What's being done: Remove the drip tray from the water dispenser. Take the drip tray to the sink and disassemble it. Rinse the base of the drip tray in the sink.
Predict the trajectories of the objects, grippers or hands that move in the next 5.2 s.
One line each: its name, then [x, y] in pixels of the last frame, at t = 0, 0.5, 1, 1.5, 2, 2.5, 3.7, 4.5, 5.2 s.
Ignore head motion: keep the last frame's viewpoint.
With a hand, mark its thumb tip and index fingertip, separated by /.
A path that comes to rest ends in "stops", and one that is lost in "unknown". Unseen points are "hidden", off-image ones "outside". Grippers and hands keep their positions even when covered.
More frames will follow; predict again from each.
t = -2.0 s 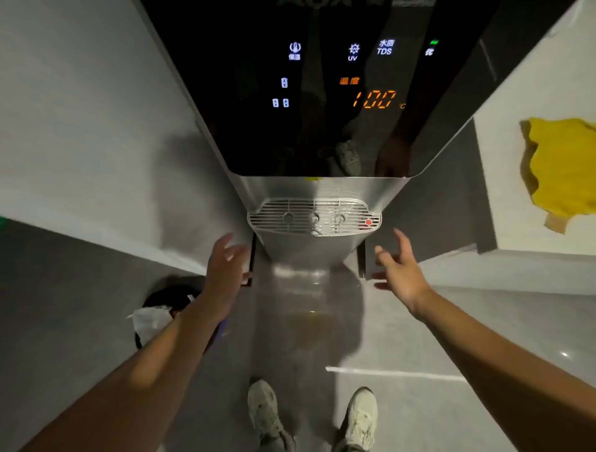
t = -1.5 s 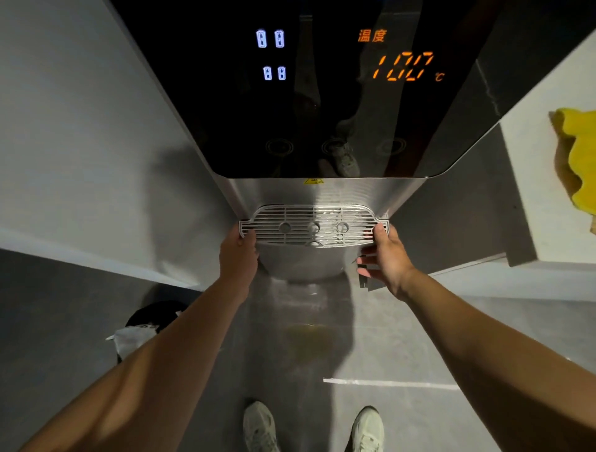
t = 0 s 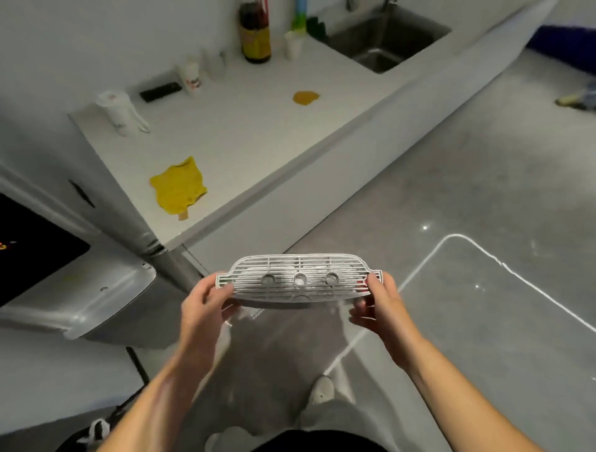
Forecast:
gray plastic drip tray base: [300, 285] [413, 209] [461, 129] [472, 72] [449, 36] [424, 9] [394, 17] [390, 21] outside
slotted drip tray grid with red float: [300, 279] [425, 191] [478, 101] [493, 38] [466, 1] outside outside outside outside
left hand: [231, 288]/[235, 278] [357, 193]/[359, 190] [414, 114]/[416, 110] [429, 67]/[428, 64] [415, 40]/[411, 39] [405, 7]/[403, 14] [375, 24]/[380, 18] [379, 16]/[374, 26] outside
right hand: [368, 277]/[359, 282] [479, 212]/[466, 219] [517, 134]/[505, 141] [517, 68]/[510, 70] [486, 24]/[479, 29] outside/[441, 2] [401, 6]/[395, 10] [418, 7]/[424, 8] [422, 15]/[428, 12]

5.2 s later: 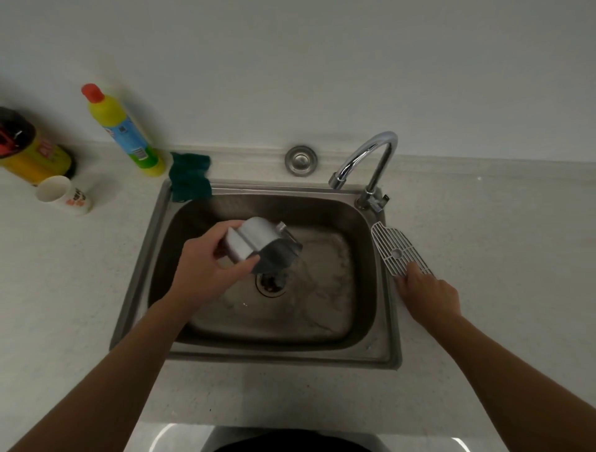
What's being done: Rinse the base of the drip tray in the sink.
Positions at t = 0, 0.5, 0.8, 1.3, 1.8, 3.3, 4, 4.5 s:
gray plastic drip tray base: [264, 245] [256, 245] [260, 247] [272, 242] [291, 233] [293, 228] [278, 222] [275, 218]
slotted drip tray grid with red float: [407, 264] [406, 270] [385, 246] stops
left hand: [255, 258]/[247, 222] [218, 241]/[214, 229] [195, 252]/[206, 252] [206, 245]/[218, 246] [221, 234]/[237, 235] [229, 244]/[228, 225] [205, 211]/[209, 210] [205, 218]/[199, 197]
right hand: [399, 276]/[411, 283] [395, 247]/[409, 250] [375, 197]/[388, 203] [375, 211]/[376, 212] [361, 219]/[352, 230] [361, 226]/[353, 204] [345, 215]/[334, 222] [341, 223]/[336, 217]

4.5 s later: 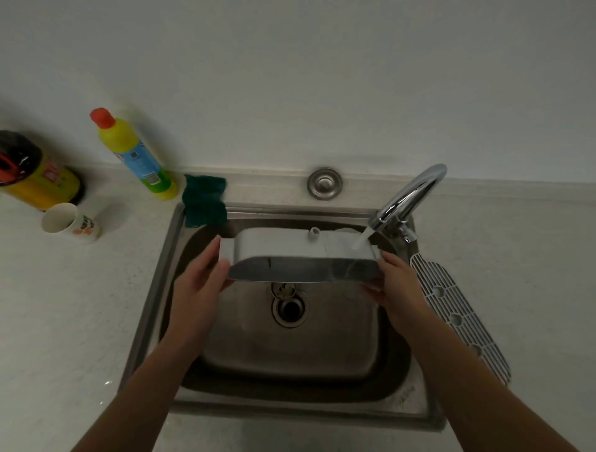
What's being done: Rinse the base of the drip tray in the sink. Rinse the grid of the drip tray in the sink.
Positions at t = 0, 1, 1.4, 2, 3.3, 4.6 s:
gray plastic drip tray base: [302, 255] [322, 267] [330, 259] [315, 263] [253, 280] [88, 280]
slotted drip tray grid with red float: [456, 318] [456, 318] [456, 318] [456, 318] [468, 361] [163, 310]
left hand: [225, 260]/[217, 235] [240, 267]/[241, 260] [262, 272]/[264, 262] [252, 264]/[247, 241] [245, 322]/[238, 286] [58, 338]/[39, 343]
right hand: [373, 259]/[367, 252] [399, 257]/[406, 258] [390, 246]/[407, 230] [381, 261]/[387, 249] [409, 277]/[414, 256] [254, 317]/[262, 278]

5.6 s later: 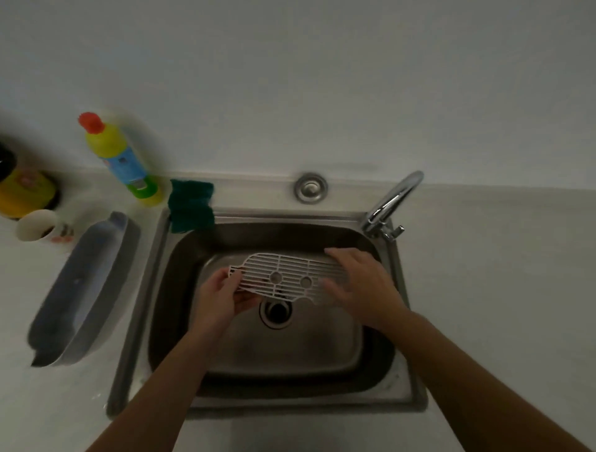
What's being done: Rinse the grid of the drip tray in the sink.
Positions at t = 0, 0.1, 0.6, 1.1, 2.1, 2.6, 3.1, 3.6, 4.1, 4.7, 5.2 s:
slotted drip tray grid with red float: [300, 280] [309, 274] [317, 255] [306, 252] [338, 234] [342, 278] [371, 248] [389, 256] [376, 271] [332, 251] [295, 276]
left hand: [237, 275]/[247, 273] [240, 271]/[250, 268] [249, 255]/[258, 252] [230, 257]/[241, 253] [265, 241]/[272, 239] [271, 284]/[278, 281] [293, 254]/[304, 259] [314, 261]/[325, 265] [299, 273]/[310, 278] [257, 258]/[263, 246] [218, 287]/[229, 294]
right hand: [322, 281]/[328, 250] [364, 256]/[369, 239] [390, 232]/[393, 236] [373, 253]/[366, 255] [410, 231]/[403, 231] [415, 278]/[407, 277] [454, 247]/[445, 244] [480, 256]/[470, 253] [460, 275]/[451, 272] [400, 237]/[398, 232] [361, 254]/[354, 249]

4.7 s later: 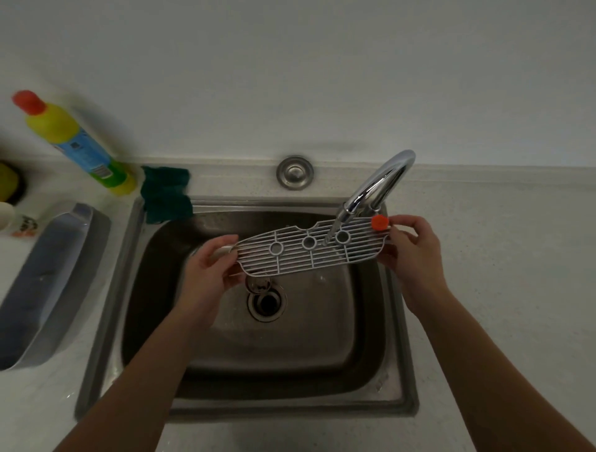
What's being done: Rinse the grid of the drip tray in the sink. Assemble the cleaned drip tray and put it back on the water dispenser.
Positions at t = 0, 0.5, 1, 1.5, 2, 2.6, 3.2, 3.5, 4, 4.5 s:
gray plastic drip tray base: [47, 287] [47, 287] [47, 287] [47, 287] [47, 287] [47, 287] [47, 287] [45, 287] [45, 291] [36, 294]
slotted drip tray grid with red float: [309, 245] [269, 274] [272, 252] [243, 272] [256, 318] [180, 318] [35, 280] [39, 274] [40, 288] [30, 291]
chrome faucet handle: [380, 220] [380, 220] [380, 220] [382, 219] [392, 223] [392, 223] hidden hidden hidden hidden
left hand: [232, 252]/[238, 238] [191, 284]/[202, 291] [196, 268]/[195, 259] [202, 286]/[209, 272] [218, 334]/[226, 315] [63, 394]/[51, 372] [17, 367]/outside [19, 351]/outside outside outside
right hand: [391, 228]/[389, 222] [346, 248]/[339, 242] [362, 246]/[353, 233] [388, 227]/[380, 220] [335, 320]/[334, 293] [251, 308]/[251, 259] [95, 233]/[71, 209] [93, 230]/[72, 212] [100, 265]/[98, 240] [87, 264]/[97, 236]

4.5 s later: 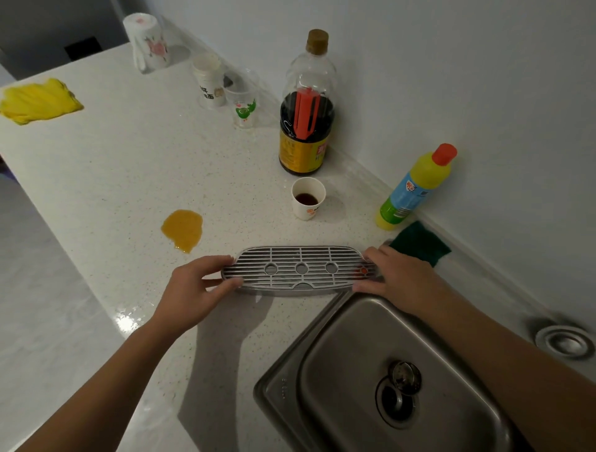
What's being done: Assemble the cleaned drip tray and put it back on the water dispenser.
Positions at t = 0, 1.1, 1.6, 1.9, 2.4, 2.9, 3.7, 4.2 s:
gray plastic drip tray base: [301, 272] [290, 292] [170, 411] outside outside outside outside outside
slotted drip tray grid with red float: [301, 267] [291, 287] [169, 401] outside outside outside outside outside
left hand: [237, 278]/[232, 255] [206, 280]/[210, 272] [28, 439]/[41, 423] outside outside outside outside outside
right hand: [350, 282]/[361, 259] [361, 294]/[367, 295] [265, 387]/[278, 377] [105, 434]/[133, 420] outside outside outside outside

